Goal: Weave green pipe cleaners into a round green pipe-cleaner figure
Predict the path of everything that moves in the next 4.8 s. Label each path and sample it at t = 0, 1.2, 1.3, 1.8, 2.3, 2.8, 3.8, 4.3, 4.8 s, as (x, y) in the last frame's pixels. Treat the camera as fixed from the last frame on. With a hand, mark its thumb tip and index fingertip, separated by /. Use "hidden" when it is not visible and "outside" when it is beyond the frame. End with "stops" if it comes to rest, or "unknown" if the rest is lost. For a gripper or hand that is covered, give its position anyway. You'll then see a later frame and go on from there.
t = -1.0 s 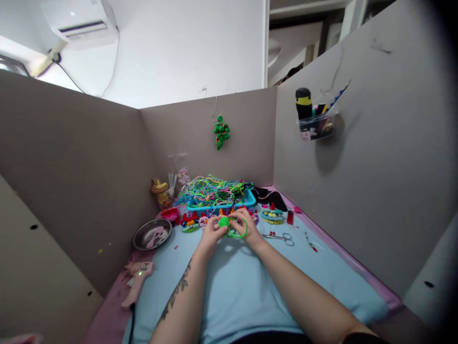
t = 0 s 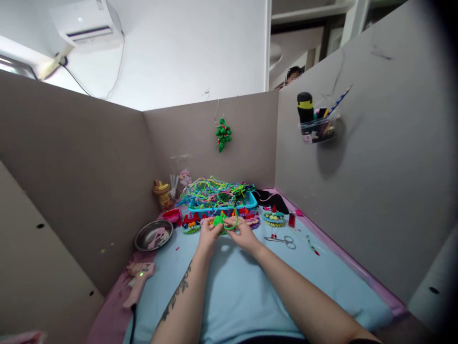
right hand: (228, 229)/(223, 222) (231, 223)/(230, 220) (232, 223)/(231, 220) (232, 223)/(230, 222) (231, 226)/(232, 223) (229, 226)/(230, 225) (231, 227)/(226, 226) (232, 225)/(232, 226) unknown

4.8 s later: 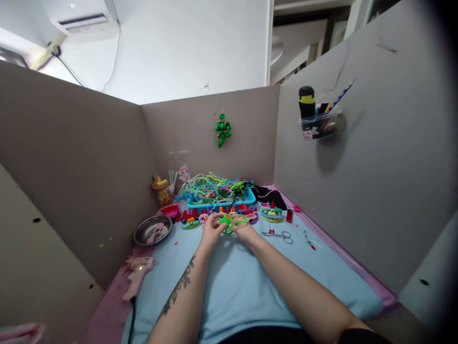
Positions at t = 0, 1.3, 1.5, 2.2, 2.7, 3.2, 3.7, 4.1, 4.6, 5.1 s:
left hand: (227, 223)/(222, 216) (226, 224)/(220, 218) (223, 222)/(218, 216) (227, 225)/(222, 216) (227, 223)/(220, 212) (225, 221)/(217, 214) (225, 221)/(218, 214) (229, 224)/(220, 214) (223, 221)/(216, 211) (219, 219)/(219, 217)

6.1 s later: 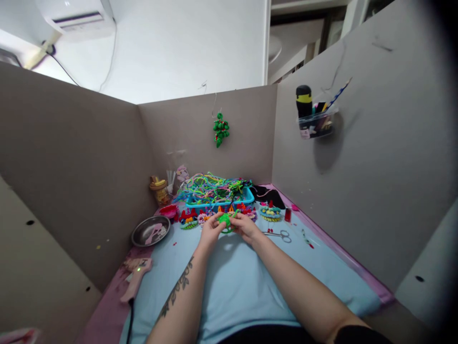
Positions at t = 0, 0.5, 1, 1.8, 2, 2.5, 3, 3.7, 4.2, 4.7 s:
round green pipe-cleaner figure: (225, 220) (223, 221) (216, 218) (222, 223) (223, 223) (221, 219) (220, 220) (219, 219) (215, 218) (220, 220)
left hand: (228, 224)/(224, 214) (230, 226)/(224, 216) (220, 219)/(213, 212) (224, 224)/(221, 216) (225, 226)/(223, 218) (226, 223)/(220, 214) (227, 223)/(220, 215) (224, 221)/(217, 213) (219, 219)/(212, 212) (226, 223)/(219, 214)
right hand: (229, 219)/(232, 221) (228, 221)/(233, 223) (233, 216)/(237, 214) (239, 209)/(242, 210) (232, 218)/(235, 218) (227, 226)/(228, 209) (226, 222)/(229, 210) (229, 219)/(230, 217) (227, 226)/(229, 229) (229, 218)/(227, 215)

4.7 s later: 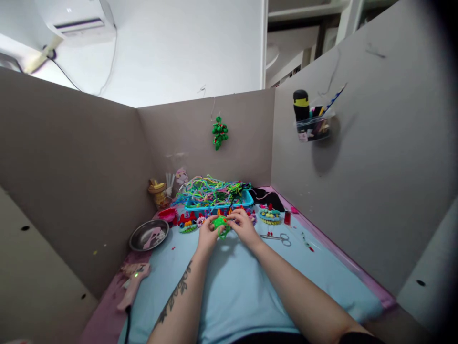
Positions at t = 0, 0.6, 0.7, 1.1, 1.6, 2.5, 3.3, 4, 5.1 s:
round green pipe-cleaner figure: (220, 224) (222, 223) (222, 224) (222, 224) (222, 225) (218, 222) (229, 229) (225, 226) (221, 223)
left hand: (226, 227)/(219, 217) (227, 228)/(222, 217) (227, 228)/(221, 217) (228, 228)/(221, 218) (227, 229)/(222, 219) (223, 225)/(216, 216) (233, 236)/(231, 222) (227, 230)/(225, 217) (227, 226)/(217, 215)

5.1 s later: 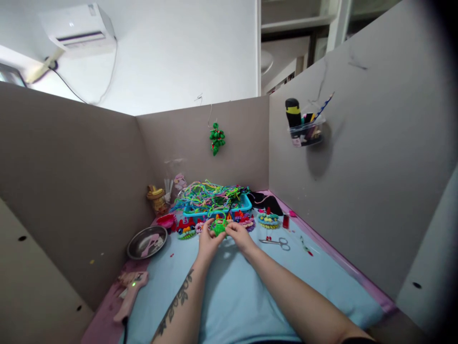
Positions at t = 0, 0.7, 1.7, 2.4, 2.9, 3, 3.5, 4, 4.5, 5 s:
round green pipe-cleaner figure: (219, 228) (223, 231) (224, 231) (217, 226) (217, 226) (216, 225) (209, 223) (220, 228) stops
left hand: (225, 232)/(215, 220) (223, 237)/(222, 225) (225, 236)/(221, 228) (220, 228)/(212, 223) (221, 229)/(213, 223) (219, 228)/(211, 223) (213, 224)/(206, 222) (224, 231)/(217, 225) (227, 234)/(218, 225) (224, 231)/(216, 223)
right hand: (225, 226)/(228, 232) (236, 221)/(234, 218) (231, 222)/(233, 224) (222, 240)/(226, 211) (229, 226)/(230, 212) (228, 226)/(230, 215) (232, 233)/(230, 233) (227, 228)/(225, 228) stops

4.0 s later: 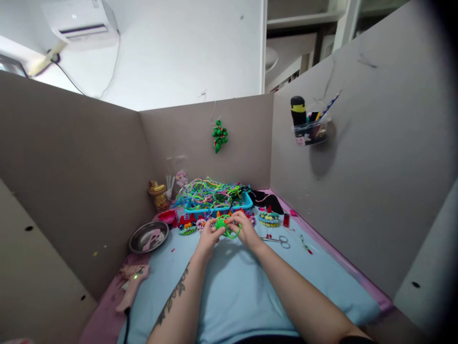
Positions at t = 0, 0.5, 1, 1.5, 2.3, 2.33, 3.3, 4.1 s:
left hand: (225, 228)/(218, 221) (229, 230)/(219, 221) (226, 227)/(217, 220) (229, 232)/(222, 223) (231, 233)/(226, 227) (231, 233)/(226, 227) (222, 226)/(218, 221) (219, 226)/(219, 221)

